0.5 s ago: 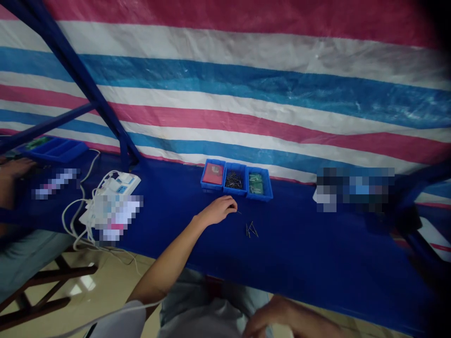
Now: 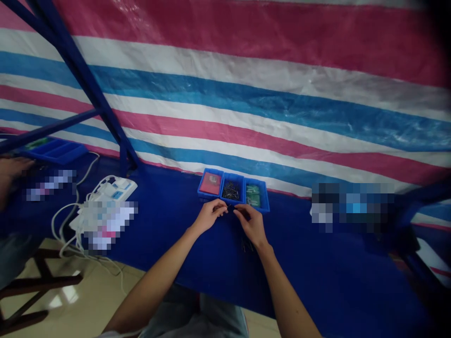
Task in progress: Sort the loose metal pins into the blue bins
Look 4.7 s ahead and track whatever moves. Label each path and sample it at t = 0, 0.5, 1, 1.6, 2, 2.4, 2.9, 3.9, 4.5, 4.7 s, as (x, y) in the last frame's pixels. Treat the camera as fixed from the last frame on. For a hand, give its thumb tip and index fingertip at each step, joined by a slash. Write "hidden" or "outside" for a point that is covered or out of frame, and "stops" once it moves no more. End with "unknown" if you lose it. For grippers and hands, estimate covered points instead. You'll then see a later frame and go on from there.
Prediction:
left hand: (226, 208)/(227, 209) (231, 216)/(231, 218) stops
right hand: (234, 211)/(233, 208) (234, 216)/(229, 214) (233, 217)/(232, 218) (231, 221)/(231, 218) (234, 217)/(230, 217) stops

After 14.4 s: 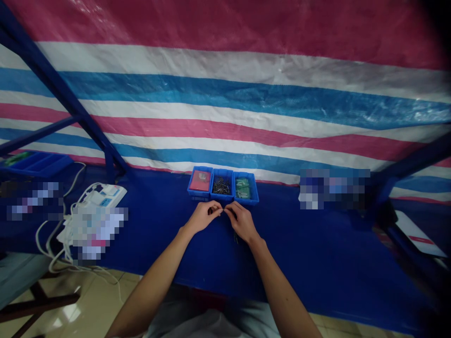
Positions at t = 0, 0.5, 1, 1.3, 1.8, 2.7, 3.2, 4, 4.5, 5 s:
thin dark metal pin: (224, 209) (224, 209) (225, 210) (225, 209) (225, 207) (236, 229) hidden hidden hidden hidden
thin dark metal pin: hidden hidden hidden hidden hidden (236, 237) (236, 236) (227, 208) stops
left hand: (223, 210)/(223, 210) (223, 210)/(223, 211) (222, 209)/(223, 210) (222, 209)/(222, 210) (221, 208)/(221, 209) (234, 228)/(238, 226) (234, 230)/(233, 233) (223, 205)/(224, 209) (224, 208)/(224, 212) (225, 210)/(225, 213)
right hand: (227, 209)/(224, 212) (228, 209)/(225, 212) (230, 208)/(227, 213) (230, 207)/(230, 216) (235, 204)/(239, 218) (244, 201)/(244, 214) (243, 200)/(243, 214) (232, 207)/(229, 210) (228, 210)/(224, 207) (229, 209)/(225, 210)

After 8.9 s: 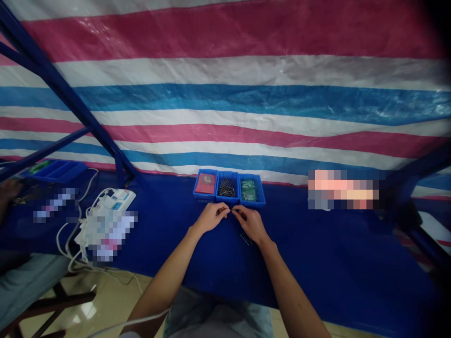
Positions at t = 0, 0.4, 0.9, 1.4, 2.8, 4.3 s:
right hand: (234, 211)/(231, 211) (234, 212)/(231, 211) (235, 211)/(231, 211) (236, 210)/(234, 215) (236, 211)/(231, 210) (236, 210)/(238, 220)

